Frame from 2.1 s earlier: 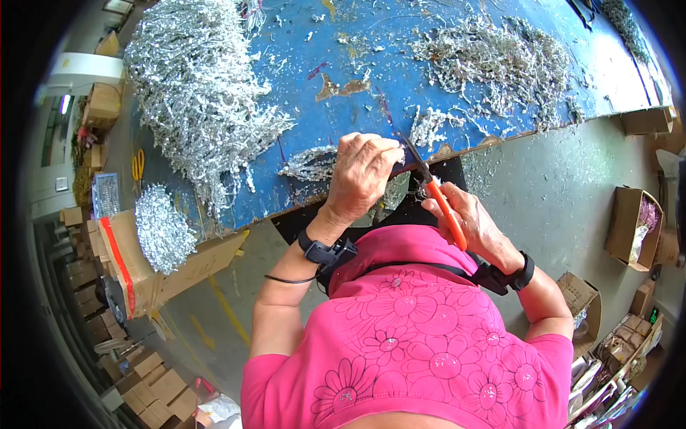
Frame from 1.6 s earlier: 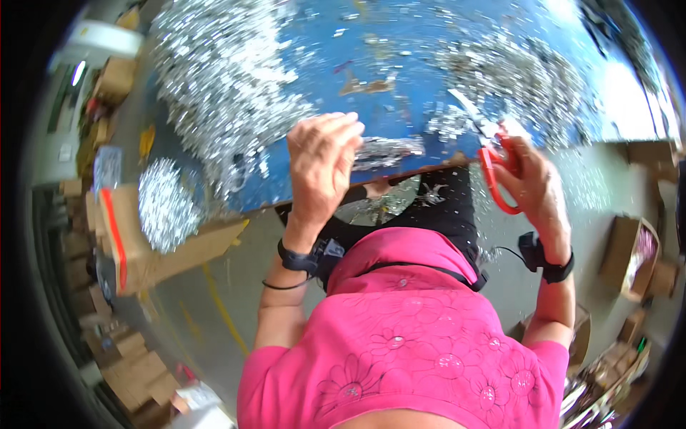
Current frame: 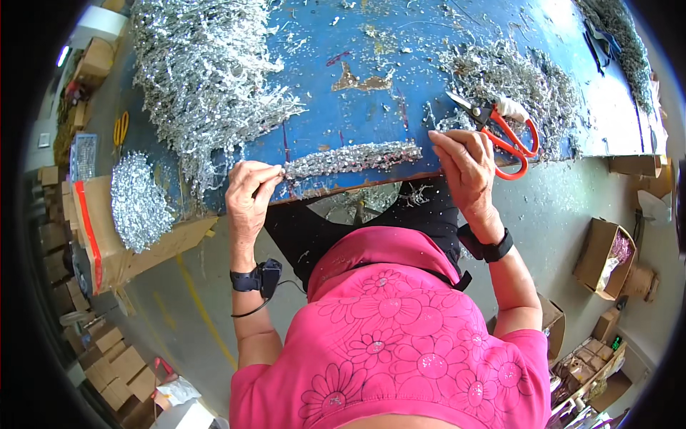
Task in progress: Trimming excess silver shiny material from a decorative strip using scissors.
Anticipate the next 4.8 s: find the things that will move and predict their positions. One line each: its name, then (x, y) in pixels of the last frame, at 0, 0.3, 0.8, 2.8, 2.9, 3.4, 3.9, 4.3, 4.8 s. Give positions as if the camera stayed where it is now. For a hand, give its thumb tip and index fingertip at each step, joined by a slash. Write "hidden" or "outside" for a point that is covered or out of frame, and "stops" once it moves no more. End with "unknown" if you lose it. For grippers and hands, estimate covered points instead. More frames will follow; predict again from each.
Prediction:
bundle of silver tinsel strips: (352, 160) (339, 155) (146, 242) hidden hidden hidden hidden hidden hidden
bundle of silver tinsel strips: hidden hidden hidden (153, 100) (179, 117) (483, 114) (415, 171) (411, 181) (363, 194)
left hand: (278, 178)/(276, 170) (270, 173)/(266, 166) (109, 234)/(103, 227) (68, 85)/(79, 52) (111, 93)/(120, 52) (246, 145)/(247, 140) (212, 157)/(217, 128) (264, 131)/(266, 107) (330, 170)/(343, 150)
right hand: (430, 154)/(429, 134) (410, 153)/(404, 136) (428, 145)/(426, 128) (388, 176)/(402, 109) (372, 193)/(396, 95) (567, 101)/(530, 68) (403, 164)/(383, 164) (401, 167)/(383, 171) (362, 212)/(354, 206)

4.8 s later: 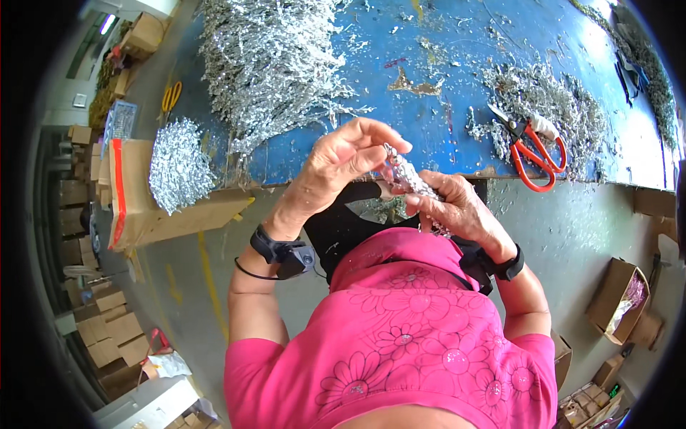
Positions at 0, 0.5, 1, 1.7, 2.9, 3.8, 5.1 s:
bundle of silver tinsel strips: (411, 180) (390, 170) (388, 186) (395, 168) (429, 214) (363, 214) (387, 212)
left hand: (387, 151)/(401, 137) (358, 129)/(360, 117) (362, 167)/(381, 150) (336, 134)/(355, 126) (390, 238)/(399, 224) (330, 200)/(346, 193) (370, 206)/(382, 200)
right hand: (406, 199)/(398, 196) (433, 201)/(425, 186) (435, 194)/(441, 167) (445, 195)/(435, 188) (455, 213)/(456, 211) (474, 186)/(482, 164) (475, 207)/(483, 206)

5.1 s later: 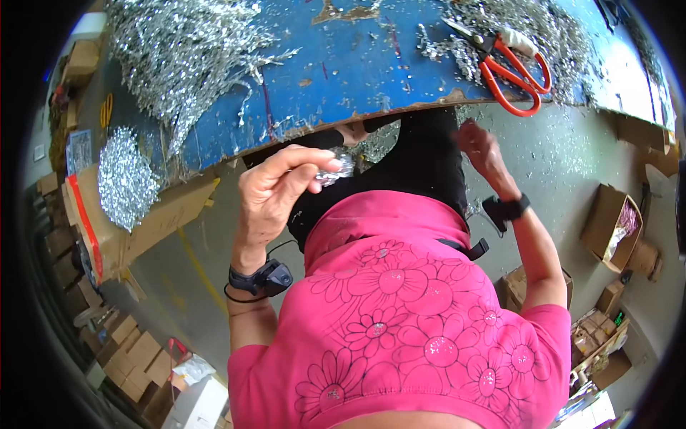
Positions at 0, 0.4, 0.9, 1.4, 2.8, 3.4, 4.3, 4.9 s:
bundle of silver tinsel strips: (337, 167) (426, 139) (438, 137) (429, 136) (491, 141) (492, 156) (465, 154) (381, 136)
left hand: (313, 165)/(328, 154) (339, 169)/(351, 153) (261, 156)/(258, 150) (305, 185)/(301, 167) (405, 166)/(417, 137) (383, 140)/(392, 123) (353, 177)/(365, 165) (308, 135)/(313, 121)
right hand: (450, 140)/(460, 138) (409, 158)/(399, 150) (426, 141)/(418, 137) (417, 144)/(410, 139) (485, 148)/(489, 151) (485, 161)/(489, 168) (462, 168)/(457, 165) (421, 173)/(413, 149)

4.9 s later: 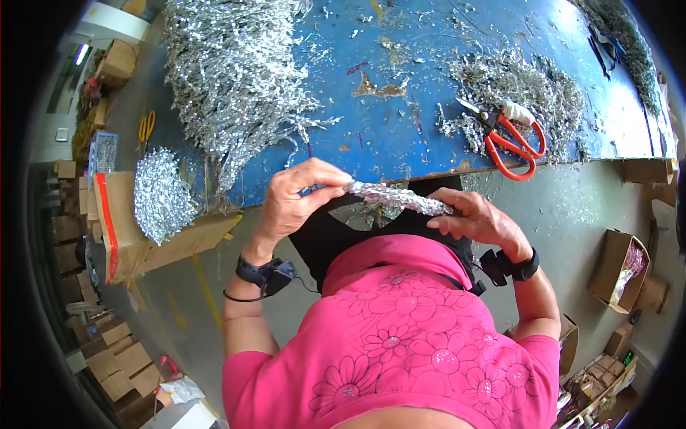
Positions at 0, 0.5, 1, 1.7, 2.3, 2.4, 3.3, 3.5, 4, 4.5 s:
red-handled scissors: (504, 134) (504, 134) (504, 134) (504, 134) (504, 134) (504, 134) (510, 137) (509, 135) (534, 135) (480, 219)
bundle of silver tinsel strips: (399, 197) (379, 162) (381, 164) (380, 166) (374, 168) (381, 165) (382, 162) (381, 162) (381, 165) (386, 161)
left hand: (340, 192)/(346, 181) (311, 173)/(315, 165) (310, 176)/(311, 168) (299, 180)/(304, 174) (296, 183)/(298, 176) (298, 182)/(300, 175) (301, 179)/(304, 171) (301, 179)/(304, 173) (294, 180)/(298, 173) (314, 165)/(317, 152)
right hand: (430, 228)/(424, 209) (439, 163)/(423, 138) (447, 167)/(430, 139) (445, 163)/(441, 144) (445, 162)/(443, 144) (462, 160)/(460, 141) (518, 151)/(522, 128) (522, 154)/(525, 128) (539, 157)/(539, 140) (499, 239)/(453, 226)

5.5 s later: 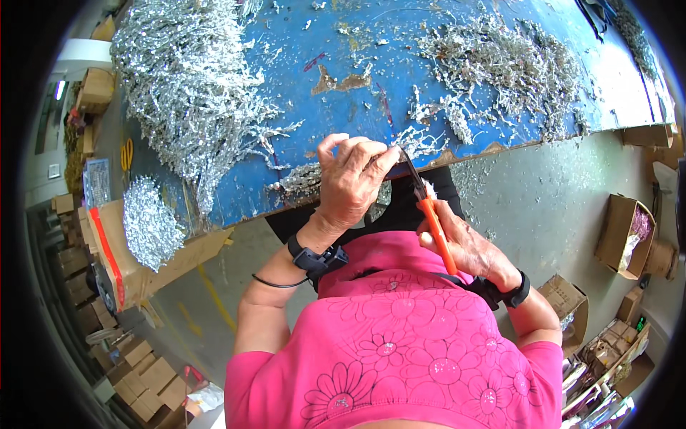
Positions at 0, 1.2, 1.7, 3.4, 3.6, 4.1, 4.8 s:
red-handled scissors: (428, 210) (428, 212) (428, 206) (451, 198) (463, 200) (461, 180) (475, 176)
bundle of silver tinsel strips: (313, 179) (312, 176) (314, 175) (319, 170) (357, 163) (325, 176) (221, 199)
left hand: (386, 163)/(398, 150) (386, 168)/(398, 157) (388, 172)/(400, 163) (394, 177)/(403, 146) (343, 174)/(340, 146) (270, 200)/(263, 190) (181, 186)/(179, 183)
right hand: (419, 234)/(419, 206) (420, 230)/(421, 214) (419, 218)/(430, 219) (443, 204)/(433, 204) (457, 205)/(445, 204) (456, 179)/(441, 187) (479, 174)/(461, 179)

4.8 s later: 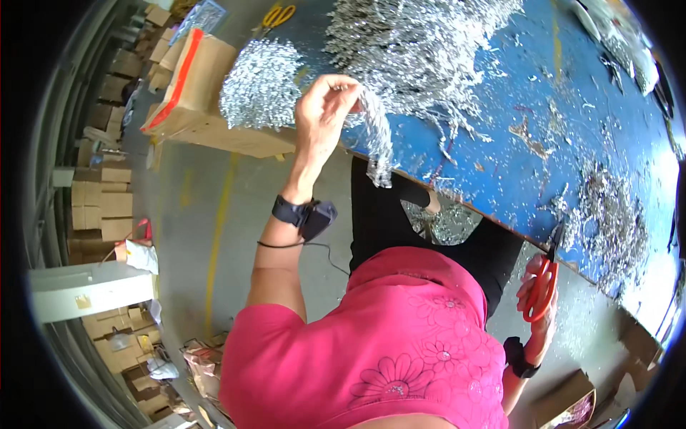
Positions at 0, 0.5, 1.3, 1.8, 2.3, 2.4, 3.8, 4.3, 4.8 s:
red-handled scissors: (544, 275) (545, 280) (543, 279) (543, 278) (542, 279) (540, 279) (433, 224) (432, 221) (432, 217)
bundle of silver tinsel strips: (377, 131) (385, 137) (390, 160) (389, 163) (393, 164) (394, 164) (398, 160) (402, 164) (402, 165)
left hand: (357, 88)/(353, 83) (369, 82)/(358, 84) (390, 157)/(394, 153) (395, 152)/(398, 147) (395, 158)/(397, 156) (397, 158)/(398, 156) (399, 156)/(405, 149) (401, 162)/(406, 155) (402, 161)/(404, 156)
right hand: (548, 275)/(530, 269) (546, 277)/(531, 272) (545, 280)/(531, 270) (547, 279)/(530, 273) (543, 281)/(528, 273) (543, 279)/(527, 274) (419, 241)/(434, 232) (419, 234)/(428, 226) (419, 233)/(426, 223)

